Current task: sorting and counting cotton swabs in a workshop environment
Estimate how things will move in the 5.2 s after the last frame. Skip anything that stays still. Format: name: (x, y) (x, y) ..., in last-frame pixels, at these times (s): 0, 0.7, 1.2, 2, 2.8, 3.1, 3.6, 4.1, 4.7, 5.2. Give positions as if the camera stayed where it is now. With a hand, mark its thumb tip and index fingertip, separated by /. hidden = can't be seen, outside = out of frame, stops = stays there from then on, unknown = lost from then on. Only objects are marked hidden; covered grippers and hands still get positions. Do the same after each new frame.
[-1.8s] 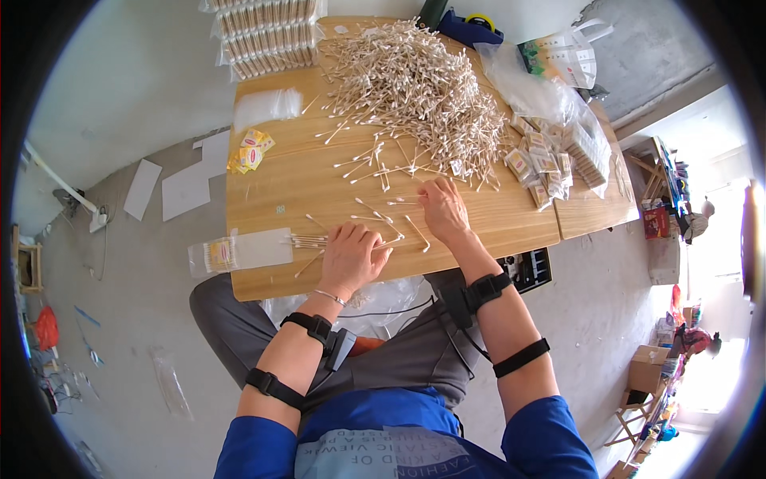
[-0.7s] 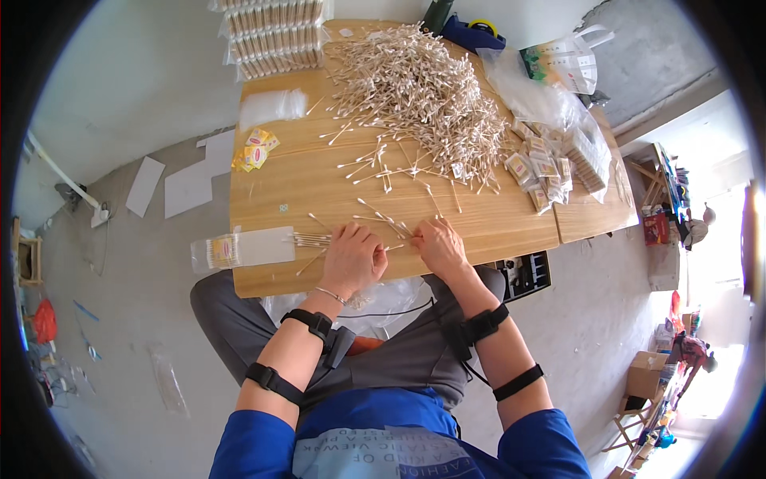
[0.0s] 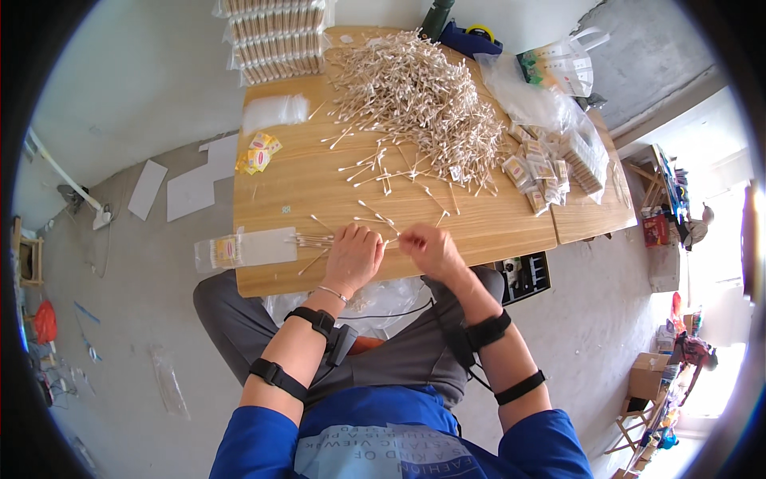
small bunch of cotton swabs: hidden hidden hidden hidden hidden hidden (401, 214) (397, 203) (392, 191) (381, 187)
left hand: (379, 244)/(375, 243) (383, 282)/(379, 279) (396, 239)/(392, 233) (381, 258)/(376, 257) (377, 218)/(388, 203) (389, 191)/(386, 186) (388, 203)/(390, 194) (372, 208)/(368, 202) (370, 192)/(370, 182) (365, 192)/(360, 189)
right hand: (405, 242)/(403, 236) (412, 239)/(412, 233) (405, 238)/(405, 232) (404, 235)/(404, 232) (401, 237)/(404, 234) (401, 238)/(405, 235) (401, 239)/(406, 236) (395, 240)/(405, 217) (395, 240)/(414, 215) (406, 242)/(425, 216)

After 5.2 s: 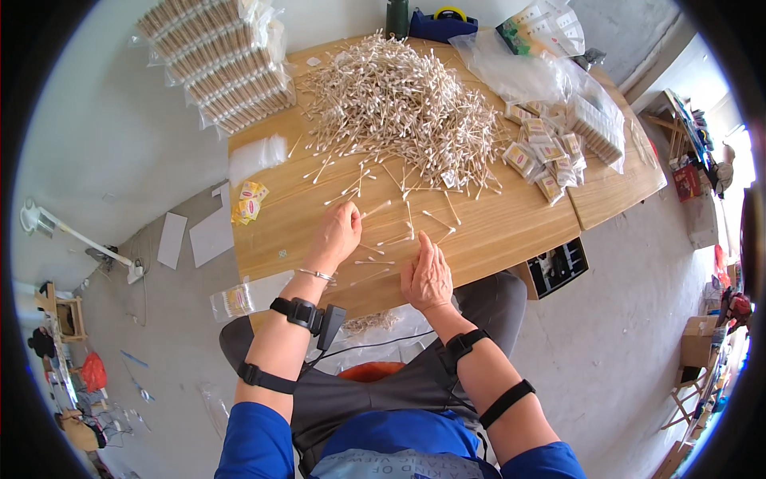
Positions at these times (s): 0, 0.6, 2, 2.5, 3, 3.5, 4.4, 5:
small bunch of cotton swabs: (375, 210) (395, 219) (386, 222) (396, 225) (354, 189) hidden hidden hidden
left hand: (359, 219)/(353, 216) (386, 232)/(381, 222) (377, 229)/(376, 221) (391, 231)/(389, 222) (348, 203)/(345, 203) (397, 321)/(392, 314) (361, 246)/(355, 246) (369, 249)/(362, 249)

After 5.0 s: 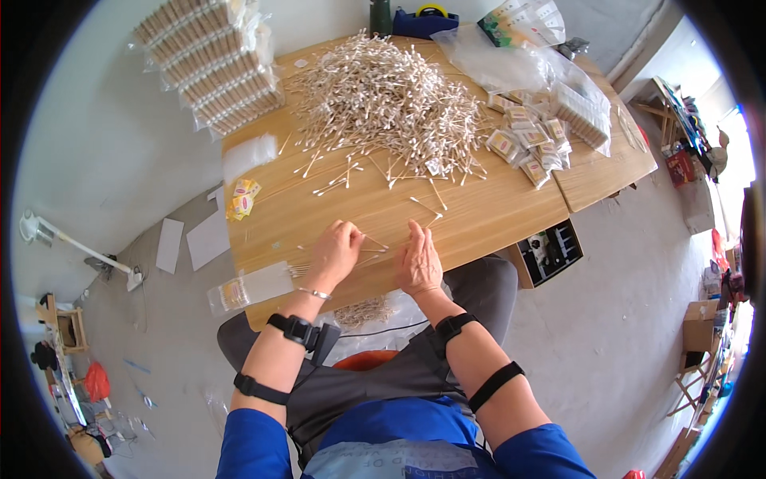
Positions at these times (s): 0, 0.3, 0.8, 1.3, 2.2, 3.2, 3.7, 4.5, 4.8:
wooden cotton swab: (426, 206) (426, 206) (426, 206) (426, 206) (405, 207) hidden hidden hidden hidden
left hand: (362, 238)/(355, 238) (376, 301)/(377, 295) (386, 284)/(388, 262) (384, 283)/(390, 257) (378, 264)/(375, 241) stops
right hand: (403, 246)/(413, 219) (414, 242)/(429, 214) (422, 240)/(432, 213) (418, 240)/(426, 215) (406, 213)/(406, 206) (387, 190)/(378, 180) (376, 211)/(373, 205) (383, 217)/(383, 207) (391, 202)/(393, 196)

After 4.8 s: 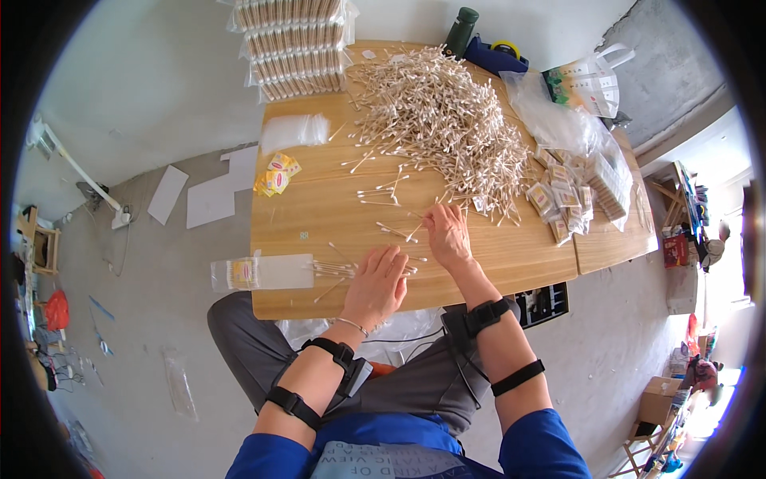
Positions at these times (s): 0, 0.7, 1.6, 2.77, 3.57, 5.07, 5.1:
right hand: (424, 222)/(427, 217) (431, 214)/(429, 208) (412, 235)/(414, 227) (454, 195)/(452, 195) (432, 237)/(446, 229) (445, 230)/(444, 227) (442, 226)/(441, 224)

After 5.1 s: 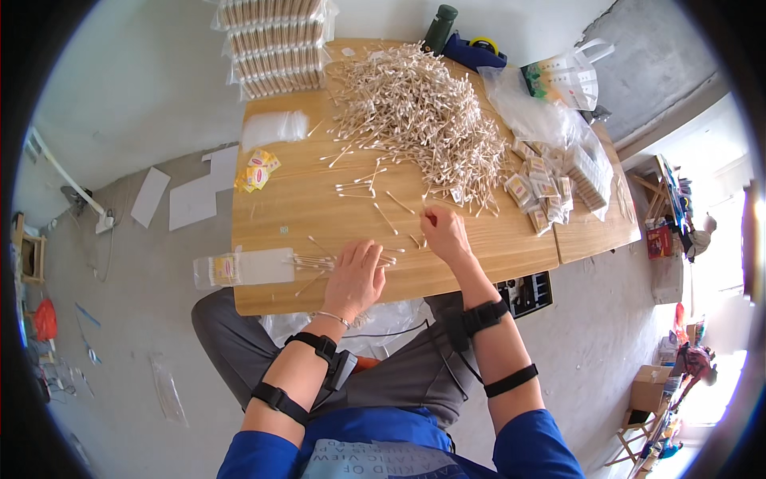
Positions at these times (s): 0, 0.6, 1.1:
wooden cotton swab: (400, 202) (415, 225) (413, 226)
right hand: (423, 218)/(421, 216) (421, 236)/(426, 231) (419, 235)/(424, 232)

